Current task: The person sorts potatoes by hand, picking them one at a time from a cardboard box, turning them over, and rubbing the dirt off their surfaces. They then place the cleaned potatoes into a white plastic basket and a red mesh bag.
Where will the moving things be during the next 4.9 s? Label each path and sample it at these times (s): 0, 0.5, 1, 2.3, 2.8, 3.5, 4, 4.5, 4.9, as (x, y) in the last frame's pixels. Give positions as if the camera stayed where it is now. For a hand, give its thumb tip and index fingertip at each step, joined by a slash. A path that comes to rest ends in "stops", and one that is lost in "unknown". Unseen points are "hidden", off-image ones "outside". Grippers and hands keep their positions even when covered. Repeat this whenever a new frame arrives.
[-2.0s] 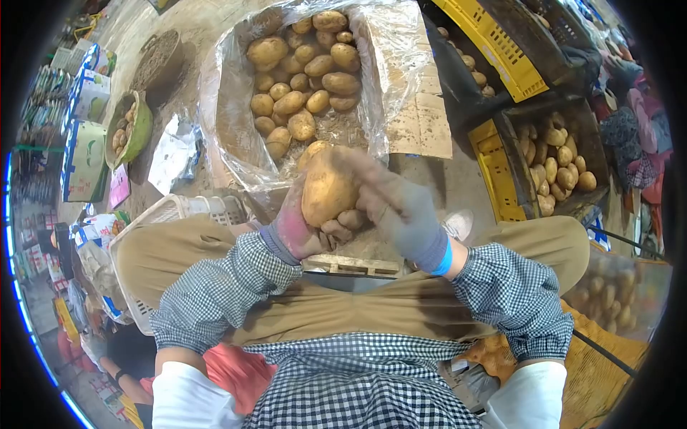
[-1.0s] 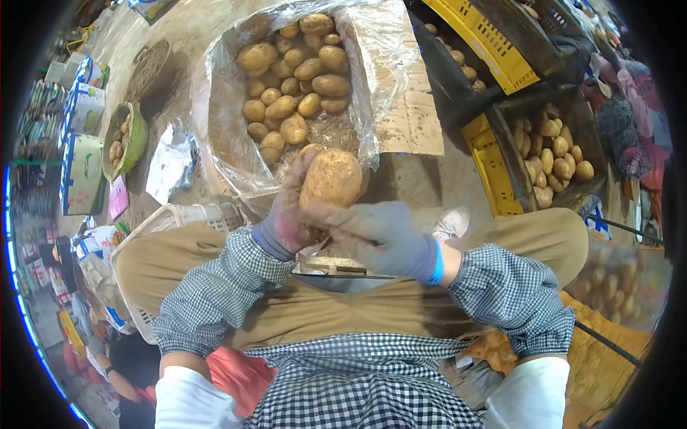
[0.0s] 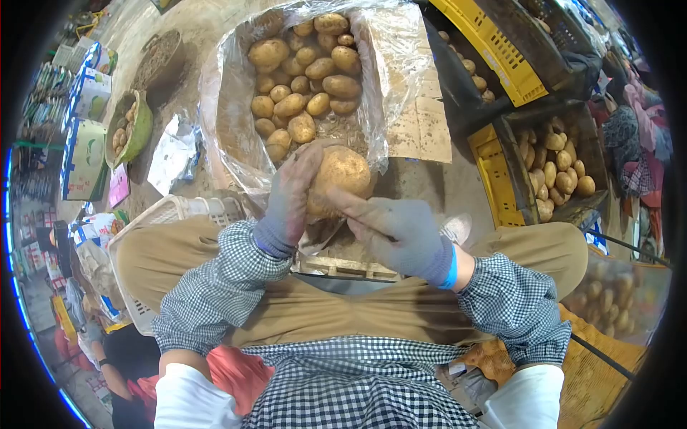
large oval potato: (339, 180) (339, 180) (338, 181) (362, 158) (346, 154) (343, 154) (344, 153) (371, 157) (367, 161)
dirty flat scraping knife: (335, 206) (363, 157) (349, 181) (400, 115) (409, 119) (370, 159) (363, 175) (407, 110) (396, 116)
left hand: (312, 150)/(333, 142) (308, 146)/(334, 147) (308, 156)/(330, 145) (356, 204)/(334, 120) (355, 186)/(338, 131) (357, 190)/(330, 133) (358, 190)/(326, 132) (357, 193)/(342, 129) (358, 197)/(338, 134)
right hand: (360, 223)/(347, 195) (369, 184)/(362, 155) (364, 196)/(357, 167) (372, 197)/(378, 120) (390, 182)/(384, 125) (383, 180)/(366, 136) (377, 193)/(356, 164) (379, 199)/(382, 120) (377, 204)/(385, 122)

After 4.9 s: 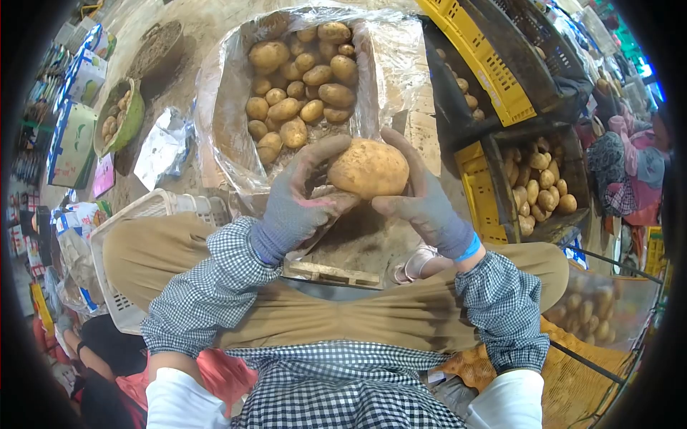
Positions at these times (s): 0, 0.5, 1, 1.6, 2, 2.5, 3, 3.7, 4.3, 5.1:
large oval potato: (368, 168) (388, 175) (532, 74) hidden hidden hidden hidden hidden hidden hidden
pale yellow oval potato: (311, 110) (311, 110) (311, 110) (311, 110) (311, 110) (356, 158) (351, 142) (345, 146) (340, 148) (339, 153)
dirty flat scraping knife: (398, 129) (400, 139) (488, 136) (503, 133) (488, 127) (399, 165) (416, 120) (387, 128) (375, 142) (362, 157)
left hand: (357, 203)/(343, 141) (340, 178)/(337, 159) (222, 55)/(230, 51) (320, 117)/(312, 105) (325, 121)/(311, 108) (370, 174)/(379, 115) (361, 171)/(346, 115) (343, 167)/(331, 118) (343, 166)/(332, 123) (333, 178)/(330, 133)
right hand: (376, 210)/(385, 133) (399, 210)/(384, 150) (557, 86)/(538, 70) (527, 122)/(502, 116) (511, 118)/(485, 123) (407, 143)/(381, 131) (420, 148)/(424, 99) (388, 155)/(385, 114) (386, 168)/(383, 135) (375, 179)/(373, 140)

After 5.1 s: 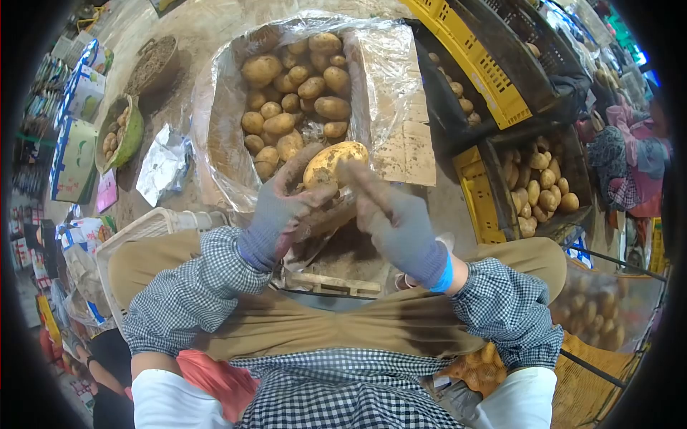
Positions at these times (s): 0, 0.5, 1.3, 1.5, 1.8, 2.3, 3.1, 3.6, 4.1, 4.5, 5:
pale yellow oval potato: (335, 165) (334, 164) (352, 165) (347, 168) (335, 165) (333, 171) (364, 172) (538, 57) hidden hidden hidden
very large oblong potato: (303, 181) (303, 181) (303, 181) (303, 181) (303, 181) (303, 181) (303, 181) (303, 181) (307, 183) (334, 150) (345, 171)
dirty flat scraping knife: (349, 177) (363, 163) (369, 157) (370, 155) (373, 152) (360, 163) (461, 121) (500, 106) (452, 178) (378, 166) (389, 151)
left hand: (320, 200)/(317, 152) (330, 190)/(320, 147) (321, 186)/(327, 151) (322, 163)/(335, 155) (298, 150)/(337, 158) (302, 155)/(336, 160) (338, 202)/(332, 147) (259, 101)/(256, 79) (315, 182)/(303, 166) (321, 153)/(333, 115) (320, 200)/(320, 139)
right hand: (362, 199)/(359, 159) (376, 188)/(371, 151) (364, 181)/(367, 139) (363, 185)/(358, 145) (389, 178)/(383, 135) (374, 191)/(360, 154) (370, 204)/(363, 151) (552, 61)/(535, 50) (472, 136)/(454, 125) (372, 177)/(366, 163) (361, 209)/(373, 154)

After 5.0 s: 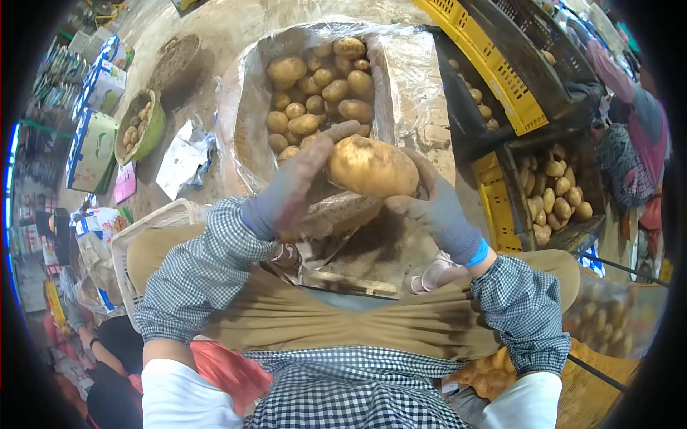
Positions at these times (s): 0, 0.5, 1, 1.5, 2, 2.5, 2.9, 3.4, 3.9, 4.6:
very large oblong potato: (372, 167) (376, 169) (367, 167) (372, 176) (353, 166) (350, 165) (201, 102) (182, 284) hidden hidden
elongated golden potato: (304, 124) (304, 124) (304, 124) (304, 124) (304, 124) (304, 124) (304, 124) (304, 124) (304, 124) (332, 118)
dirty flat scraping knife: (414, 150) (428, 132) (398, 156) (384, 161) (372, 165) (387, 155) (425, 181) (423, 171) (431, 154) (435, 150)
left hand: (351, 190)/(349, 136) (348, 157)/(352, 136) (352, 168)/(355, 145) (342, 151)/(376, 163) (325, 150)/(354, 153) (320, 149)/(364, 166) (206, 74)/(246, 78) (175, 282)/(175, 282) (151, 135)/(150, 133) (336, 124)/(337, 105)
right hand: (388, 202)/(398, 152) (397, 204)/(410, 139) (407, 180)/(405, 139) (412, 158)/(399, 147) (373, 183)/(367, 154) (385, 178)/(378, 138) (431, 155)/(435, 121) (423, 148)/(427, 126) (432, 158)/(435, 127) (440, 166)/(440, 144)

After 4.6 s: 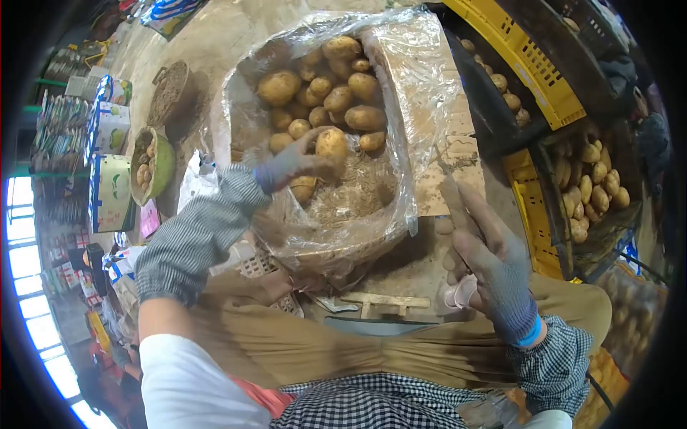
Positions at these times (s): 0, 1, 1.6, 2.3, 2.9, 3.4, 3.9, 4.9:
elongated golden potato: (332, 152) (358, 248) (359, 254) (358, 263) (359, 267) (364, 254) (351, 256) (362, 260)
dirty flat scraping knife: (455, 204) (366, 268) (359, 262) (357, 272) (364, 267) (358, 280) (354, 272) (361, 268)
left hand: (334, 166)/(335, 132) (347, 262)/(340, 226) (362, 280)/(341, 233) (364, 280)/(349, 242) (362, 285)/(352, 247) (364, 284)/(359, 235) (340, 259)/(363, 233) (369, 272)/(352, 244)
right hand: (460, 234)/(462, 188) (380, 279)/(360, 252) (379, 277)/(363, 249) (382, 282)/(365, 253) (386, 281)/(371, 252) (379, 292)/(361, 263) (373, 286)/(355, 257) (390, 271)/(372, 239)

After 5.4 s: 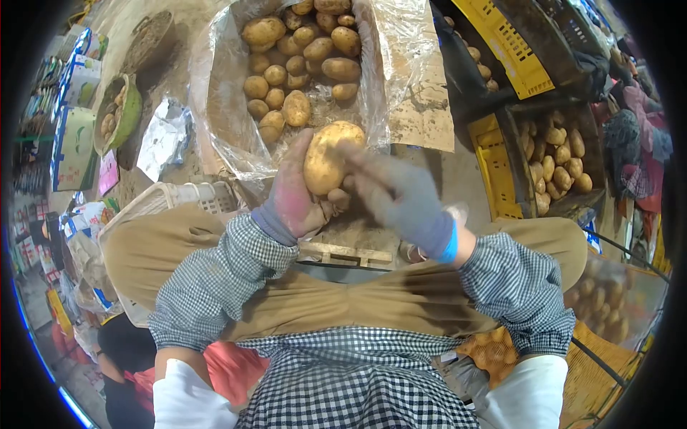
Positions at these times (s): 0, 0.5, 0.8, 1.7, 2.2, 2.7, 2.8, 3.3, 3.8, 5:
elongated golden potato: (332, 157) (361, 147) (361, 146) (493, 48) hidden hidden hidden hidden hidden hidden
plump dirt-speckled potato: (272, 127) (272, 127) (272, 127) (272, 127) (298, 115) (332, 102) (351, 112) (375, 140) (370, 134) (368, 142)
dirty flat scraping knife: (343, 160) hidden hidden (470, 130) (514, 87) (430, 119) (397, 125) (403, 102) (409, 76) (396, 83)
left hand: (307, 134)/(349, 144) (367, 186)/(345, 113) (368, 183)/(325, 103) (265, 28)/(265, 25) (283, 133)/(263, 118) (336, 120)/(323, 85) (356, 141)/(339, 86) (364, 177)/(360, 98) (356, 167)/(342, 93) (342, 184)/(348, 108)
right hand: (365, 178)/(350, 147) (381, 141)/(374, 113) (393, 136)/(372, 116) (521, 52)/(492, 40) (569, 57)/(542, 42) (428, 117)/(422, 103) (396, 134)/(393, 113) (381, 160)/(367, 125) (402, 161)/(398, 86) (392, 186)/(388, 97)

